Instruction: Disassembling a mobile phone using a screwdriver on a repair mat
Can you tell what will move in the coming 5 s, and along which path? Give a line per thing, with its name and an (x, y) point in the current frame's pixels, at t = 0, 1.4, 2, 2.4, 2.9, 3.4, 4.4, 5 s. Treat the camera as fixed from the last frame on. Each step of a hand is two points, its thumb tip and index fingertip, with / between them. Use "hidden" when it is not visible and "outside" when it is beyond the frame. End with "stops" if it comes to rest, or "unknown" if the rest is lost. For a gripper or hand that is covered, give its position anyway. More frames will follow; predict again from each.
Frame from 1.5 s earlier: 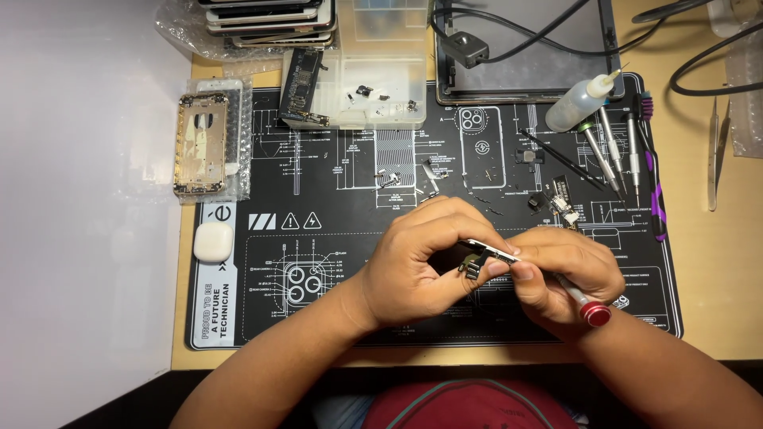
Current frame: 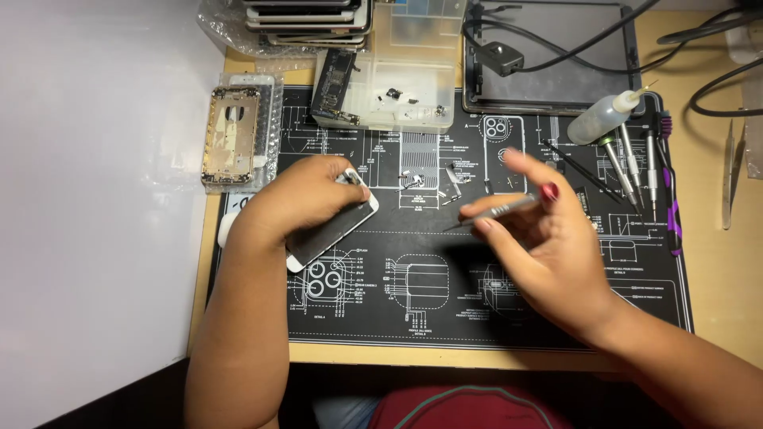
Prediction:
white phone screen assembly: (330, 222) (330, 225) (339, 234) stops
red-capped precision screwdriver: (501, 211) (433, 147) (440, 190) (433, 191) (430, 190) (430, 191) (418, 225) (409, 225)
left hand: (367, 194)/(363, 197) (369, 200)/(356, 184) (385, 220)/(356, 218) (386, 222)/(349, 215) (386, 222)/(349, 215) (386, 222)/(359, 222) (369, 225)/(366, 220) (368, 225)/(366, 221)
right hand: (483, 228)/(508, 164) (427, 162)/(461, 96) (430, 204)/(475, 150) (423, 205)/(463, 153) (420, 204)/(459, 154) (419, 205)/(459, 157) (398, 226)/(420, 208) (398, 227)/(417, 216)

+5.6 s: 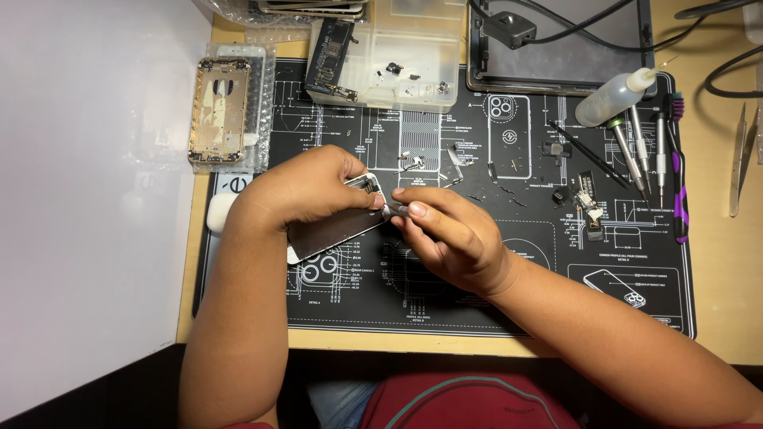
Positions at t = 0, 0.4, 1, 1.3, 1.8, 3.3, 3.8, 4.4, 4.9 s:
red-capped precision screwdriver: (402, 211) (400, 212) (402, 214) (403, 214) (402, 222) (403, 218) (405, 216) (401, 219) (464, 169)
right hand: (397, 215)/(409, 208) (399, 215)/(405, 210) (405, 218)/(409, 216) (405, 214)/(410, 213) (403, 229)/(402, 230) (407, 219)/(407, 223) (404, 220)/(409, 221) (399, 222)/(405, 223) (461, 174)/(460, 154)

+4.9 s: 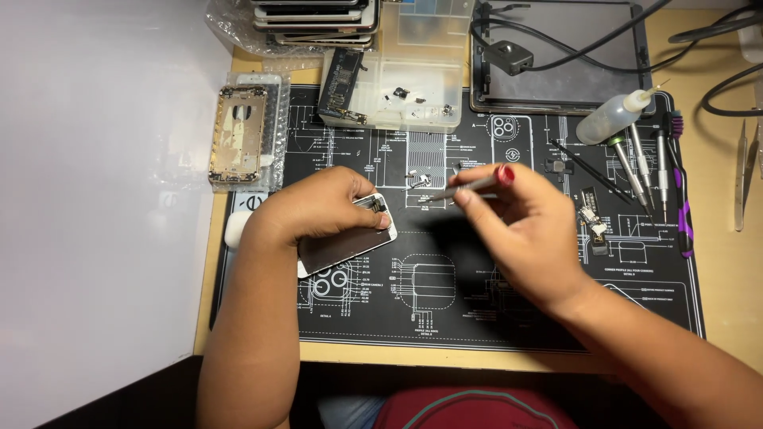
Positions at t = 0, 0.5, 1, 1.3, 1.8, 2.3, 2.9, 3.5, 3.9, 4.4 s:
white phone screen assembly: (343, 236) (342, 236) (342, 236) (342, 236) (342, 235) (344, 235) (344, 235) (344, 235) (345, 241) (365, 257)
red-capped precision screwdriver: (467, 187) (424, 141) (419, 141) (418, 140) (459, 160) (469, 195) (469, 194) (469, 194) (469, 207) (456, 223)
left hand: (376, 227)/(372, 221) (376, 227)/(372, 221) (376, 226)/(371, 221) (377, 227)/(372, 221) (377, 226)/(372, 220) (378, 226)/(373, 221) (378, 228)/(375, 222) (377, 227)/(373, 220) (379, 232)/(372, 227) (400, 246)/(395, 241)
right hand: (465, 191)/(463, 173) (430, 145)/(445, 104) (421, 145)/(435, 113) (417, 147)/(431, 116) (462, 168)/(491, 119) (468, 195)/(503, 149) (467, 191)/(502, 149) (469, 191)/(502, 149) (463, 214)/(510, 172) (446, 235)/(487, 211)

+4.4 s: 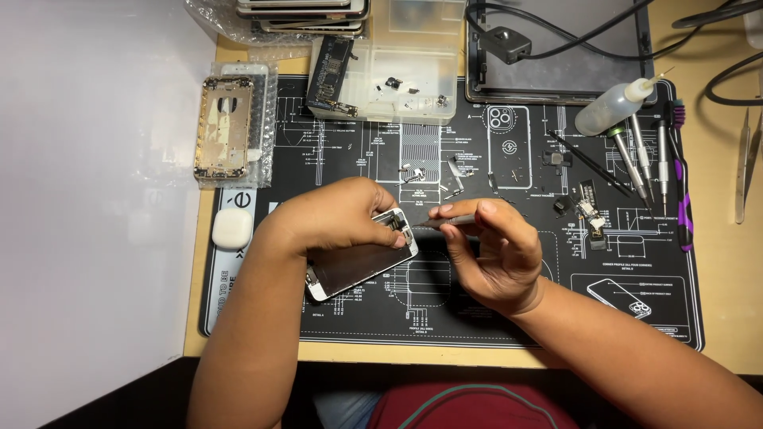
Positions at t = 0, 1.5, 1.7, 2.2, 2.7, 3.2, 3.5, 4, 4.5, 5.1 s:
red-capped precision screwdriver: (451, 220) (455, 208) (460, 201) (464, 189) (462, 187) (463, 188) (455, 215) (444, 220) (440, 216) (426, 235)
right hand: (440, 233)/(483, 209) (452, 216)/(490, 179) (460, 211)/(501, 170) (463, 181)/(504, 138) (455, 179)/(493, 136) (457, 181)/(496, 138) (442, 220)/(494, 184) (436, 228)/(474, 201) (431, 223)/(464, 194) (419, 239)/(437, 228)

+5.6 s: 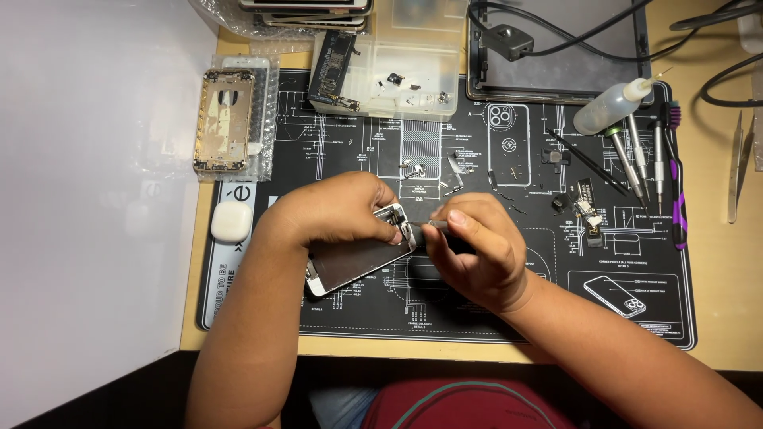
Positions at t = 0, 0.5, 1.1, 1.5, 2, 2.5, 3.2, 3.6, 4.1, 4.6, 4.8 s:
red-capped precision screwdriver: (434, 225) (434, 225) (435, 224) (433, 226) (448, 144) (415, 144) (488, 184) (487, 181) (488, 180) (494, 181) (495, 182)
right hand: (428, 226)/(451, 215) (432, 229)/(452, 217) (429, 227)/(452, 215) (428, 232)/(451, 221) (449, 150)/(448, 132) (412, 148)/(412, 135) (488, 180)/(531, 136) (487, 176)/(531, 132) (487, 178)/(529, 133) (488, 175)/(536, 138) (487, 173)/(539, 138)

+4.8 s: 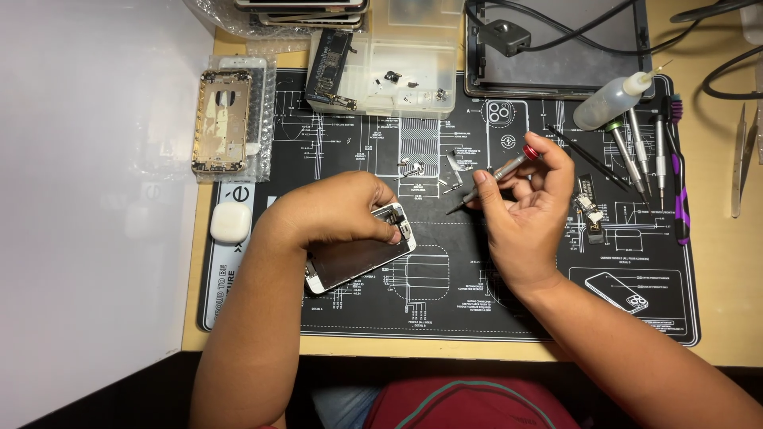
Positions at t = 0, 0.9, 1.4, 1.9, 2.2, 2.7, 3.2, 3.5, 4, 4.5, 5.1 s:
red-capped precision screwdriver: (492, 180) (485, 184) (484, 187) (465, 238) (449, 239) (442, 238) (432, 247) (434, 248) (431, 252) (431, 251) (494, 229)
left hand: (391, 241)/(384, 232) (392, 242)/(383, 232) (391, 240)/(383, 232) (400, 238)/(391, 231) (398, 237)/(388, 231) (397, 238)/(388, 233) (398, 241)/(387, 235) (397, 242)/(384, 236) (397, 242)/(386, 234) (396, 243)/(387, 235) (410, 227)/(408, 216)
right hand: (484, 171)/(536, 135) (471, 174)/(517, 135) (474, 176)/(520, 138) (447, 242)/(503, 226) (437, 240)/(478, 227) (429, 241)/(462, 226) (429, 250)/(445, 246) (432, 251)/(445, 248) (431, 260)/(441, 259) (427, 254)/(441, 251) (478, 234)/(483, 211)

